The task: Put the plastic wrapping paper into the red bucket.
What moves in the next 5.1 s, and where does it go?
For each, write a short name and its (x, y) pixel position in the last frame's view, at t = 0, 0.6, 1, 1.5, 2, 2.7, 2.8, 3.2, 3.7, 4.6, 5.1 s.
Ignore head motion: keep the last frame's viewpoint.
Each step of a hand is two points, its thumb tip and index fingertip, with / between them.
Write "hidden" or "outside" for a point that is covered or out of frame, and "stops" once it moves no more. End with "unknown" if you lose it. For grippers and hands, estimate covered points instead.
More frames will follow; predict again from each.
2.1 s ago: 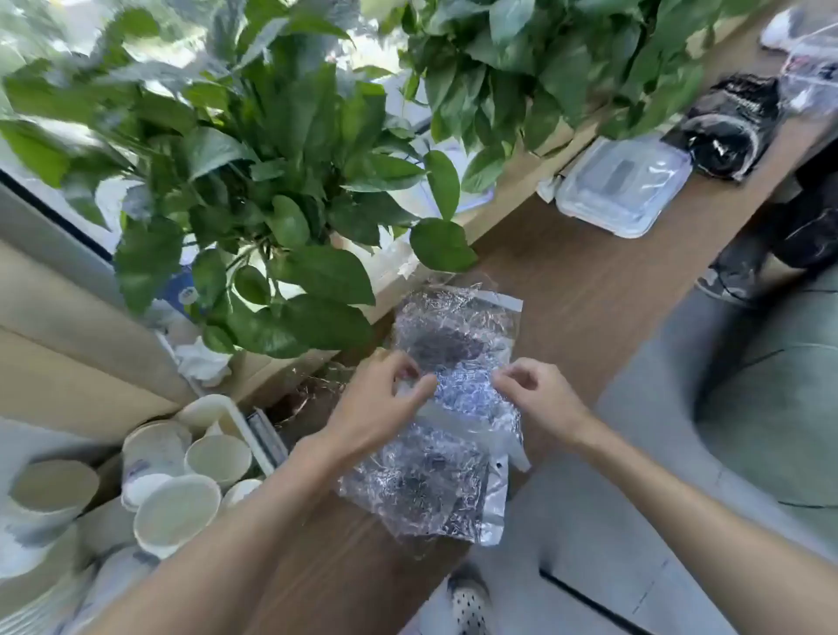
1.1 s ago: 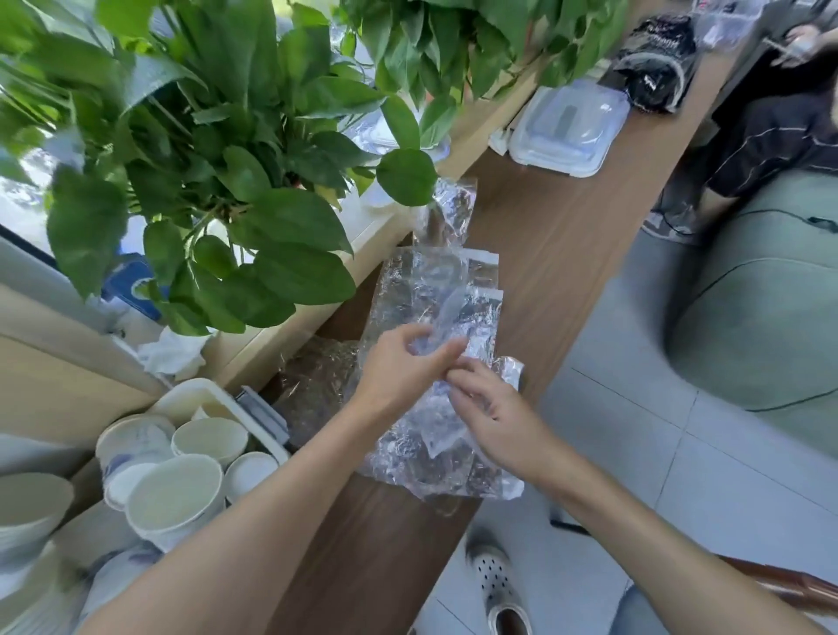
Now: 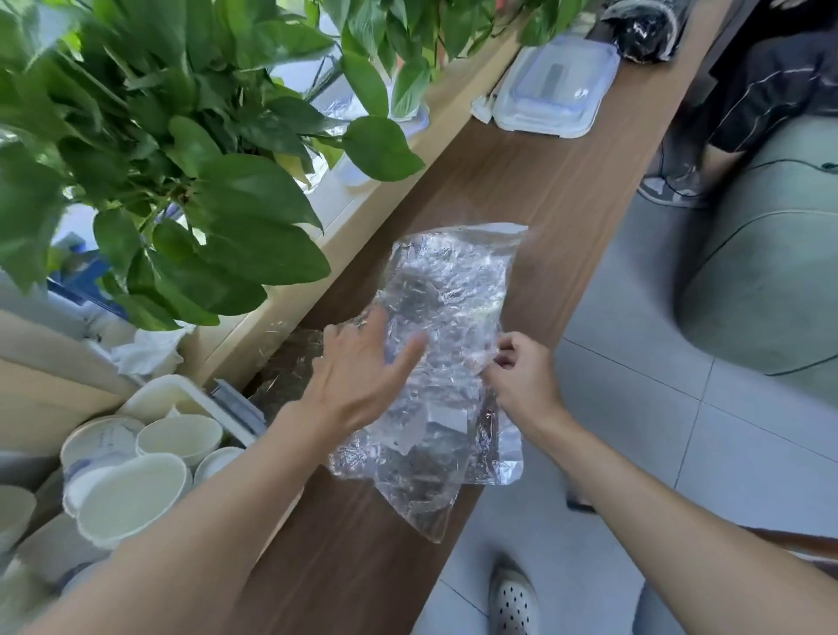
clear plastic wrapping: (443, 360) (620, 423) outside hidden hidden outside outside outside outside outside outside
left hand: (420, 335)/(391, 340) (401, 402)/(418, 354) outside unknown
right hand: (478, 357)/(485, 350) (689, 507)/(714, 477) outside unknown

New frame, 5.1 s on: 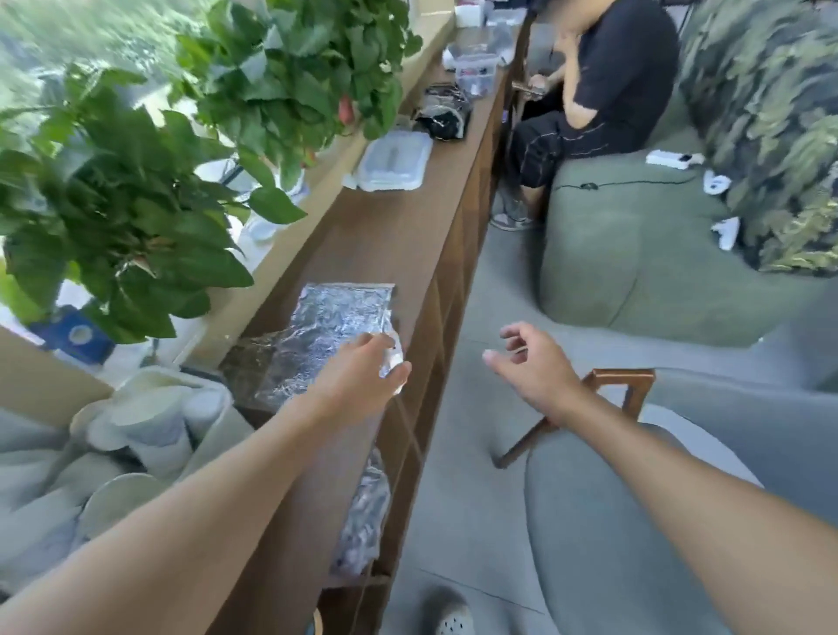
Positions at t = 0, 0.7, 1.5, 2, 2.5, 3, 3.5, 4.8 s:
clear plastic wrapping sheets: (327, 340) (346, 356) (351, 355) (362, 373) (574, 422) outside outside outside
left hand: (407, 363)/(392, 346) (366, 381)/(350, 352) (349, 370)/(326, 338) (344, 366)/(332, 357) (550, 410)/(539, 409) outside outside outside
right hand: (485, 352)/(497, 336) (421, 358)/(409, 344) (361, 358)/(375, 310) (406, 350)/(402, 325) (609, 441)/(643, 412) outside outside outside

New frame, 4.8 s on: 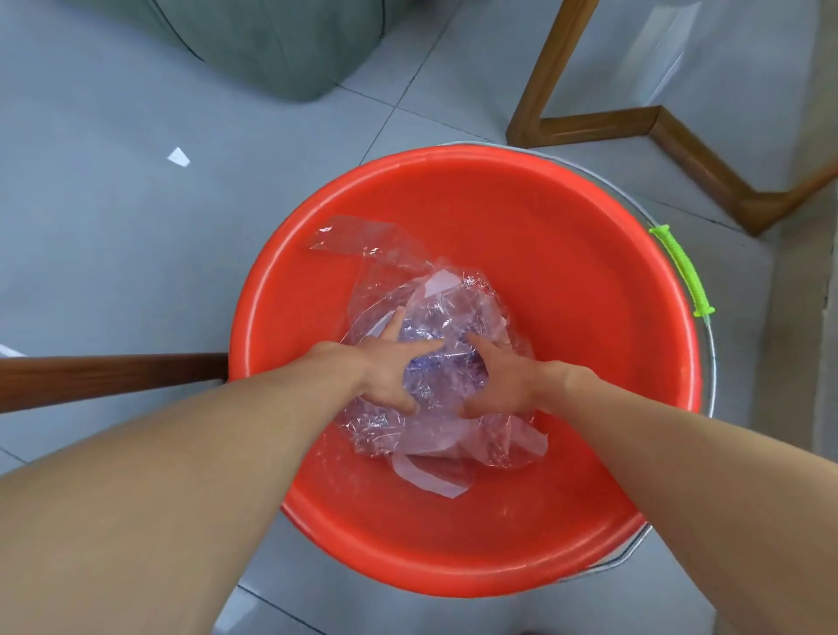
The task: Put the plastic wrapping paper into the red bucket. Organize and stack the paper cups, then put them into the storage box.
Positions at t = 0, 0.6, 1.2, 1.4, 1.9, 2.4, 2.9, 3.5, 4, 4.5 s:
left hand: (408, 409)/(449, 337) (420, 385)/(420, 242) unknown
right hand: (457, 414)/(464, 328) (478, 379)/(529, 238) unknown

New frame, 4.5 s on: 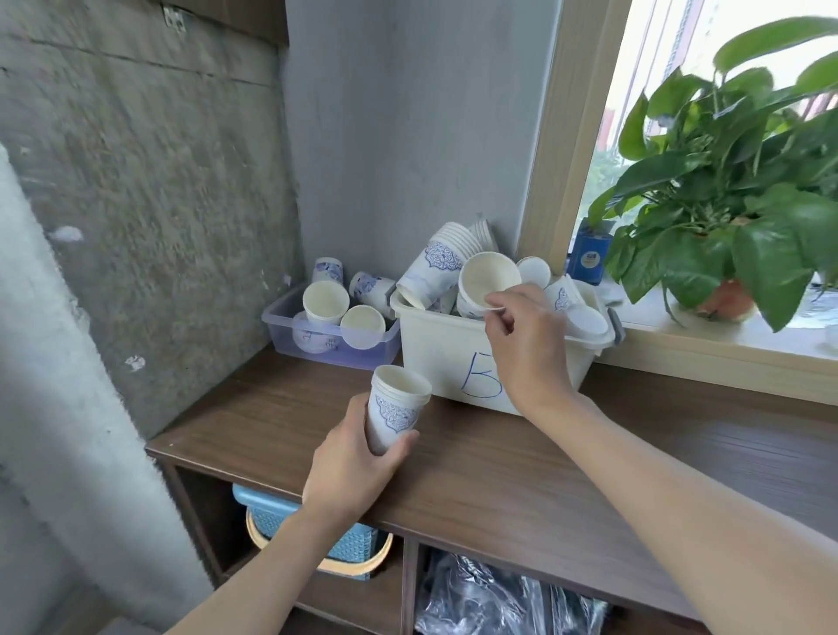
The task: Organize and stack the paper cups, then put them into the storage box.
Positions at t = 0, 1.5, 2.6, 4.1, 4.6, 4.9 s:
blue-patterned paper cup stack: (395, 408) (395, 406) (398, 405) (391, 387) stops
short stack of paper cups: (487, 284) (400, 374) hidden hidden hidden hidden
nested blue-patterned paper cups: (437, 266) (437, 266) (483, 290) (402, 348) hidden hidden
white storage box marked B: (484, 360) (484, 360) (484, 360) (490, 357) (546, 372) (585, 382)
right hand: (497, 315)/(485, 301) (419, 372)/(423, 371) (459, 292)/(492, 276) (479, 318)/(481, 320) (536, 331)/(548, 327) (571, 335)/(582, 333)

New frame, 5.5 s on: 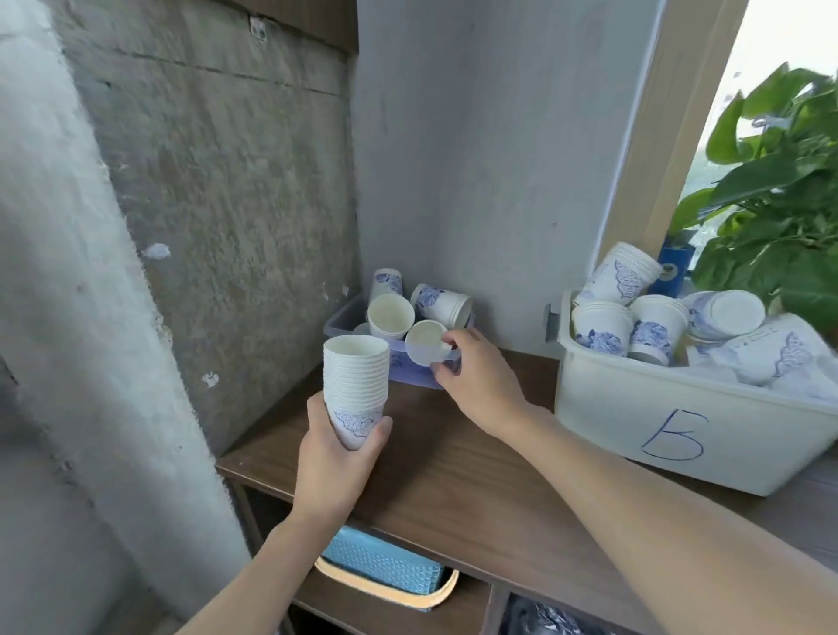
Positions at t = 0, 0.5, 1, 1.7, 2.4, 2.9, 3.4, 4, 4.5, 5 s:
blue-patterned paper cup stack: (356, 390) (357, 393) (368, 398) (372, 396) (378, 396) (380, 394) (381, 393) (383, 394) stops
purple plastic tray: (403, 354) (410, 360) (442, 384) stops
blue floral paper cup: (390, 316) (390, 316) (427, 344) (429, 295) (392, 351) hidden hidden hidden hidden hidden
blue floral paper cup: (427, 343) (427, 343) (427, 343) (427, 343) (449, 362) (460, 371) (460, 340) (421, 296) (392, 338) hidden
blue floral paper cup: (441, 305) (441, 305) (441, 305) (441, 305) (441, 305) (441, 305) (441, 305) (441, 305) (441, 305) (450, 339)
left hand: (387, 424)/(345, 397) (387, 420)/(343, 399) (394, 423)/(354, 402) (396, 422)/(357, 398) (400, 424)/(359, 394) stops
right hand: (434, 361)/(439, 340) (457, 361)/(452, 350) (440, 363)/(454, 332) (415, 292)/(432, 273) (383, 353)/(392, 323) (459, 364)/(456, 364) (461, 355)/(469, 316) (422, 303)/(438, 271) (397, 337)/(403, 309) (455, 338)/(457, 329)

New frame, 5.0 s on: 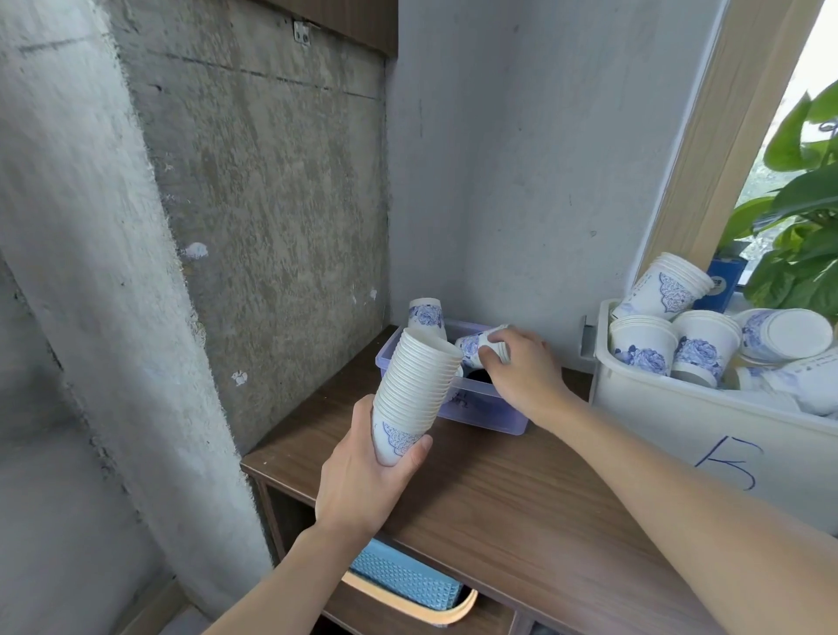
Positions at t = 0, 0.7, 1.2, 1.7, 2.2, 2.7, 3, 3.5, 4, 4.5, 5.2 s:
blue-patterned paper cup stack: (412, 395) (413, 396) (409, 394) (406, 390) (373, 356) (374, 361) (378, 366) (379, 364) (386, 366) stops
blue floral paper cup: (482, 348) (489, 294) (442, 319) (419, 330) hidden hidden hidden hidden hidden hidden hidden
stack of white plastic lids: (450, 386) (450, 386) (442, 382) (435, 380) (430, 377) (428, 378) (432, 380) (458, 357) (512, 411) (545, 473) (545, 473)
left hand: (430, 437)/(387, 398) (429, 437)/(387, 399) (428, 437)/(386, 398) (427, 435)/(380, 399) (396, 400)/(357, 368) (395, 402)/(356, 374) (399, 408)/(360, 381) (400, 406)/(360, 377) (405, 412)/(363, 378) (407, 418)/(367, 386) (405, 418)/(370, 382)
right hand: (485, 347)/(487, 338) (510, 301)/(497, 291) (462, 314)/(443, 305) (425, 326)/(423, 308) (451, 362)/(448, 365) (448, 372)/(444, 378) (451, 374)/(441, 374) (475, 338)/(465, 339) (530, 374)/(512, 368) (539, 394)/(526, 392) (493, 375)/(479, 367)

